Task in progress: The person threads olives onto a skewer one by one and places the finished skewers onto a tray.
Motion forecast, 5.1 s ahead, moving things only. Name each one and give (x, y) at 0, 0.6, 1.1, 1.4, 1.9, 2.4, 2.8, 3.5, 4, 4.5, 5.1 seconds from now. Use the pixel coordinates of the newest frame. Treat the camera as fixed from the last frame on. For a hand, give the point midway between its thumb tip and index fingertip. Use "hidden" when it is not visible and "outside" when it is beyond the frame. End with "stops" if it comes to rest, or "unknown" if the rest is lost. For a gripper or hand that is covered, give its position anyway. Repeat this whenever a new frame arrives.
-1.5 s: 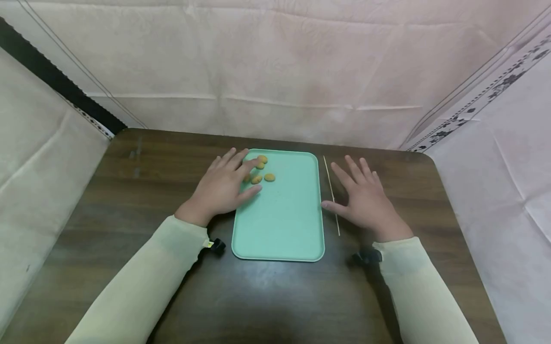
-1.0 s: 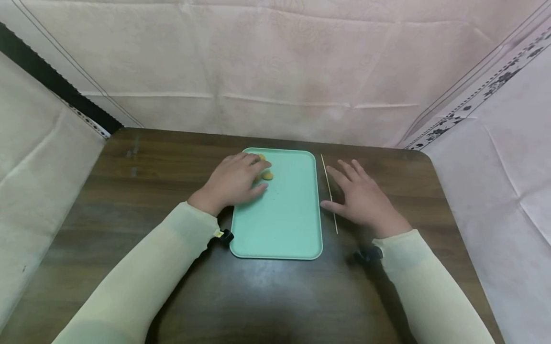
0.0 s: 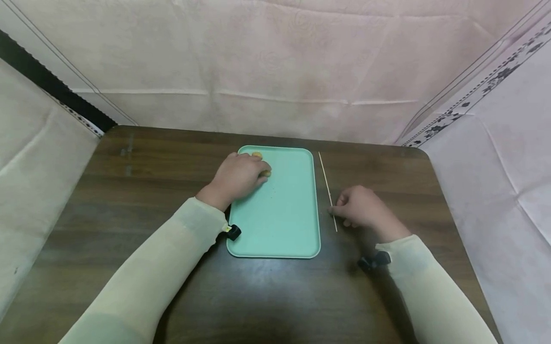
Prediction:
thin wooden skewer: (328, 192) (335, 187) (329, 168) (302, 178) (292, 181) (292, 182) (291, 182) (286, 187) (286, 183) (287, 179) (282, 173)
yellow-green olive: (267, 174) (267, 171) (263, 160) (259, 157) (250, 152) (252, 152) (251, 152) (250, 155) (262, 161) (282, 174) (292, 183)
left hand: (266, 177) (266, 172) (262, 157) (257, 154) (248, 149) (250, 152) (249, 153) (249, 156) (260, 163) (282, 175) (293, 184)
right hand: (332, 213) (339, 209) (337, 194) (330, 199) (319, 203) (318, 204) (317, 205) (307, 207) (305, 201) (304, 197) (300, 193)

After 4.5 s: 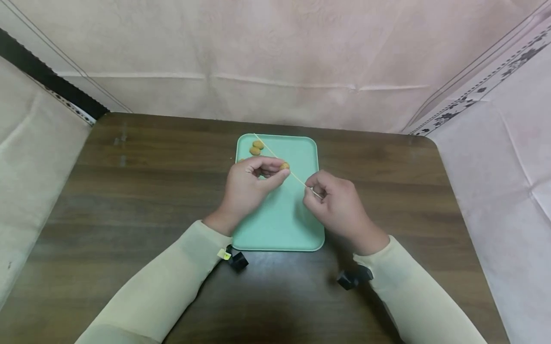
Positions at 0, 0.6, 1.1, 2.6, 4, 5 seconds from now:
thin wooden skewer: (289, 171) (285, 165) (287, 153) (293, 160) (286, 169) (285, 176)
yellow-green olive: (285, 166) (295, 176) (302, 166) (310, 172) (303, 183) (296, 187)
yellow-green olive: (252, 167) (252, 167) hidden (248, 145) (242, 137) (250, 147)
left hand: (284, 167) (296, 177) (285, 165) (248, 145) (242, 136) (250, 149)
right hand: (307, 190) (303, 186) (310, 174) (315, 178) (310, 188) (303, 193)

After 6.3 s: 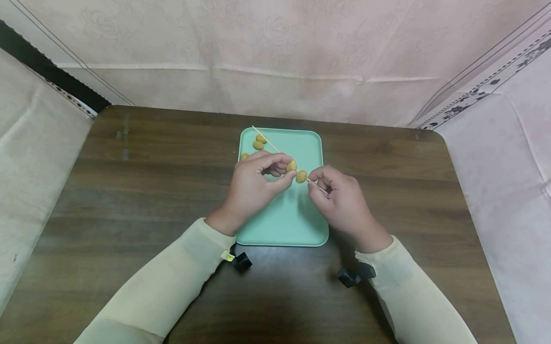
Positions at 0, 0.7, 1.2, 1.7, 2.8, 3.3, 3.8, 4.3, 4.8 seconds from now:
yellow-green olive: (301, 177) (312, 167) (314, 168) (311, 171) (305, 179) (307, 178) (308, 178) (300, 180) (297, 178)
yellow-green olive: (292, 166) (301, 161) (304, 161) (301, 165) (295, 172) (296, 173) (298, 171) (289, 172) (286, 170)
yellow-green olive: (244, 157) (244, 157) (244, 157) (245, 157) (243, 140) (244, 140) (246, 138) (248, 140) (260, 146)
left hand: (291, 168) (286, 162) (250, 158) (246, 156) (245, 141) (245, 141) (246, 138) (248, 140) (261, 146)
right hand: (308, 183) (319, 172) (321, 173) (318, 175) (313, 183) (315, 183) (316, 183) (307, 184) (303, 182)

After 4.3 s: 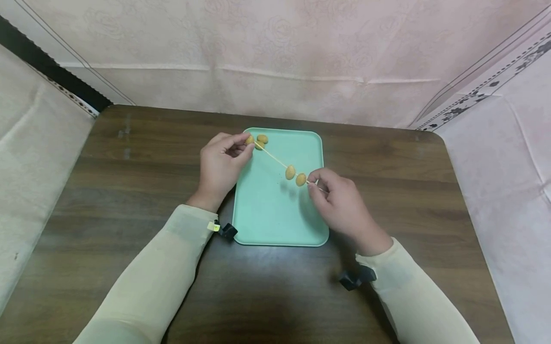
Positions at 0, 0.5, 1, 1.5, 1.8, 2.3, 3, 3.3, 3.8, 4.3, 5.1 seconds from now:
thin wooden skewer: (285, 166) (284, 165) (287, 165) (289, 164) (292, 162) (301, 160) (304, 161) (305, 160) (303, 166) stops
yellow-green olive: (300, 180) (298, 178) (298, 175) (300, 173) (306, 171) (318, 170) (322, 171) (324, 172) (323, 179) stops
yellow-green olive: (290, 172) (287, 170) (288, 167) (290, 165) (295, 164) (308, 164) (312, 166) (314, 165) (312, 172) stops
yellow-green olive: (250, 140) (262, 146) (278, 156) (281, 158) (285, 158) (298, 159) (302, 160) (303, 159) (302, 166) stops
left hand: (250, 140) (262, 146) (279, 158) (282, 160) (285, 161) (257, 138) (253, 151) (262, 140) (261, 137) (259, 134) (256, 132)
right hand: (308, 184) (304, 182) (304, 180) (307, 178) (311, 176) (322, 174) (326, 176) (327, 176) (327, 182) stops

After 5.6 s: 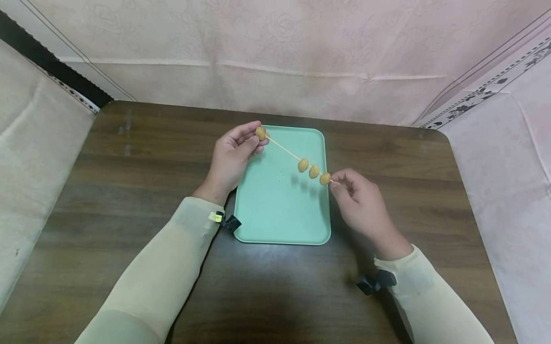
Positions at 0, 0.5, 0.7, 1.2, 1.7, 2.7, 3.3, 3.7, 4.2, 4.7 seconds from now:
yellow-green olive: (260, 133) (263, 135) (263, 136) (263, 138) (265, 142) (286, 155) (288, 153) (296, 151) (298, 154) (301, 155)
left hand: (258, 129) (261, 134) (261, 135) (262, 138) (265, 143) (285, 157) (287, 156) (275, 139) (262, 142) (266, 134)

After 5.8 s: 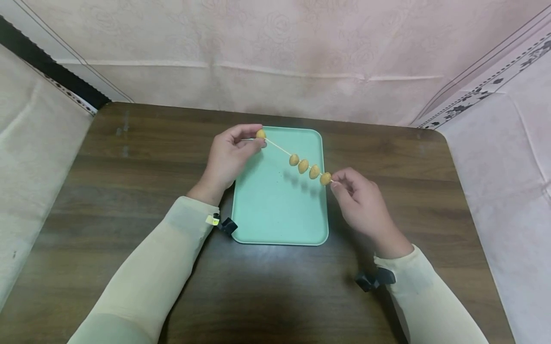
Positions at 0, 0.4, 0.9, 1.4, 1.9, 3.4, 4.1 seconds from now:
thin wooden skewer: (304, 166) (300, 167) (295, 169) (293, 169) (294, 168) (286, 176) (291, 166)
yellow-green olive: (325, 179) (321, 181) (314, 184) (314, 184) (314, 182) (295, 192) (292, 182)
yellow-green olive: (314, 172) (310, 173) (304, 175) (303, 177) (303, 174) (290, 182) (292, 172)
yellow-green olive: (303, 166) (299, 167) (294, 169) (292, 169) (293, 168) (285, 174) (290, 163)
yellow-green olive: (294, 160) (290, 160) (285, 161) (285, 161) (285, 160) (281, 166) (289, 155)
yellow-green olive: (261, 135) (262, 135) (262, 136) (265, 140) (271, 145) (276, 157) (289, 145)
left hand: (262, 134) (261, 135) (262, 138) (265, 140) (271, 146) (276, 154) (260, 147)
right hand: (330, 182) (326, 185) (320, 188) (320, 188) (320, 186) (303, 204) (299, 196)

